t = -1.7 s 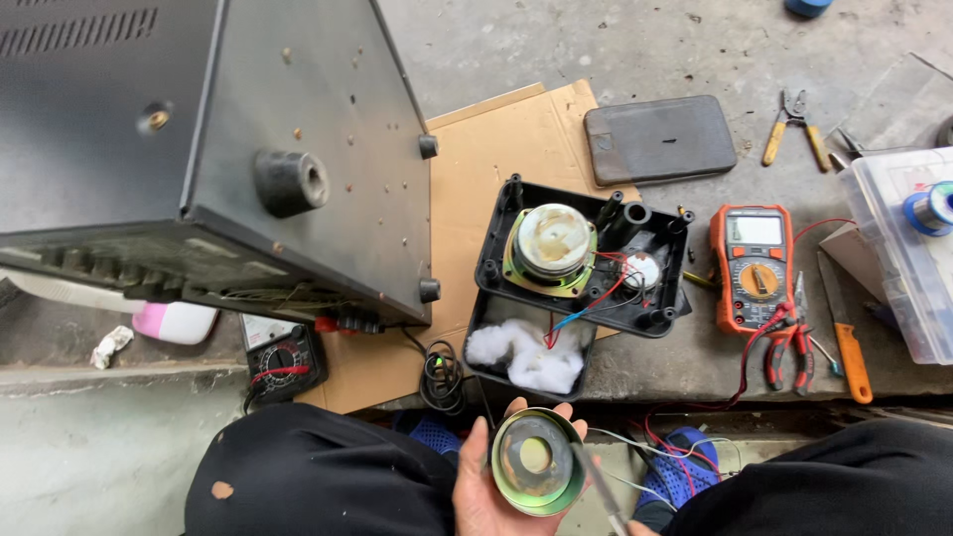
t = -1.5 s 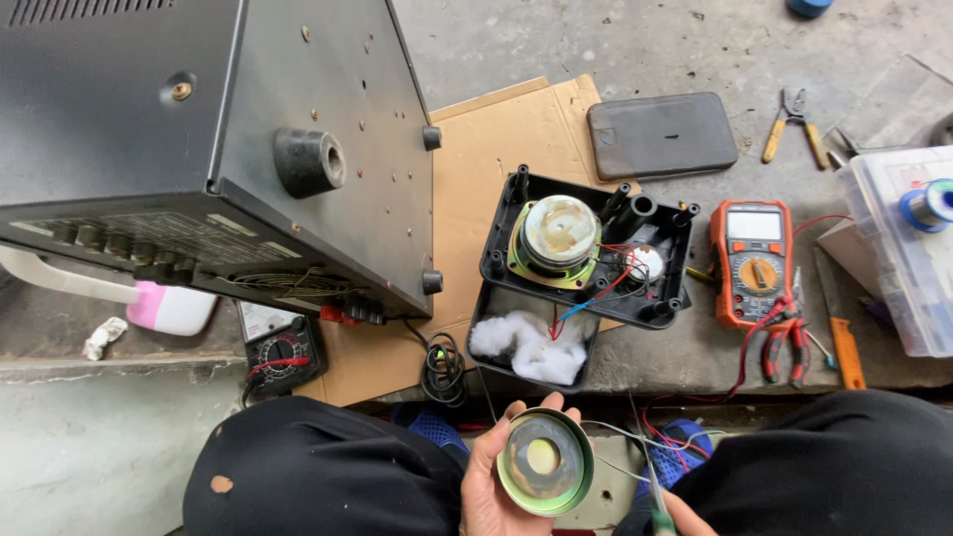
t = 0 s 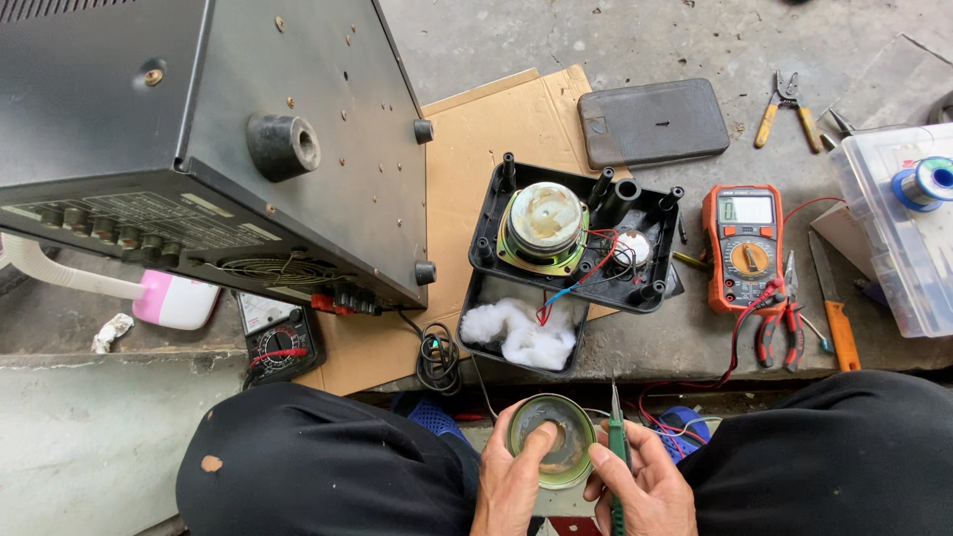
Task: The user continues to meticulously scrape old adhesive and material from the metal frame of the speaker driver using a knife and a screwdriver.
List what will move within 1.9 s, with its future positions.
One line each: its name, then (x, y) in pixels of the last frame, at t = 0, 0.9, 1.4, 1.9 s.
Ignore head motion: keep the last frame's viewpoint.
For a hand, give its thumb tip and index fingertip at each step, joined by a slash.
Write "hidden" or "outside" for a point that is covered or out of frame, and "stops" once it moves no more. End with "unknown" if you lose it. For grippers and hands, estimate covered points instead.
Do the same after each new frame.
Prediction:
round green metal speaker magnet cover: (551, 441) (565, 422) stops
left hand: (546, 429)/(542, 406) (574, 421)/(577, 418) (572, 423)/(576, 425) (547, 420)/(550, 419)

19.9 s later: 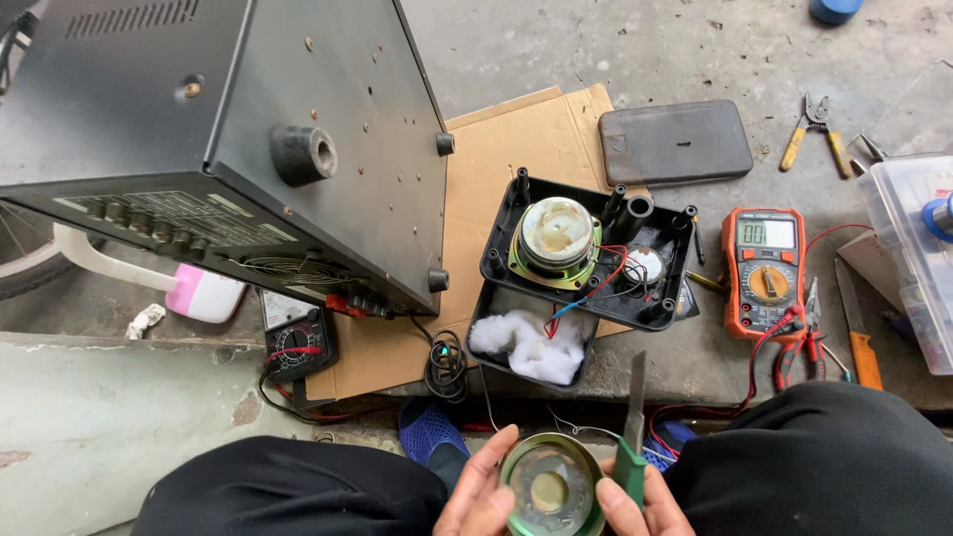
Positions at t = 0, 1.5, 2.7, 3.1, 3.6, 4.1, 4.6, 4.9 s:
green-handled utility knife: (630, 454) (614, 447) (615, 449) (614, 449) (615, 450) (613, 448) (602, 453) (607, 454)
left hand: (509, 489)/(513, 436) (548, 502)/(544, 453) (535, 513)/(541, 459) (546, 520)/(556, 474) (537, 519)/(535, 448) (536, 518)/(537, 446) (514, 468)/(524, 436) (532, 461)/(531, 454)
right hand: (597, 486)/(592, 473) (593, 467)/(587, 461) (592, 466)/(588, 465) (590, 469)/(588, 465) (592, 470)/(587, 467) (591, 466)/(585, 466) (583, 472)/(576, 469) (585, 475)/(583, 469)

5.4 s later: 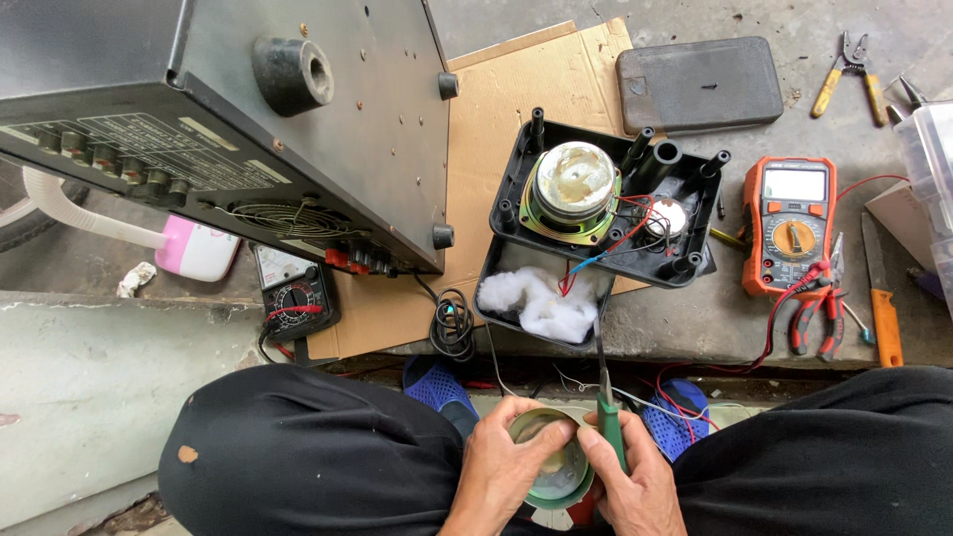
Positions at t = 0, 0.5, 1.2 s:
round green metal speaker magnet cover: (551, 459) (551, 429) (542, 436)
left hand: (564, 425)/(551, 417) (530, 400)/(532, 390) (556, 418)/(536, 407)

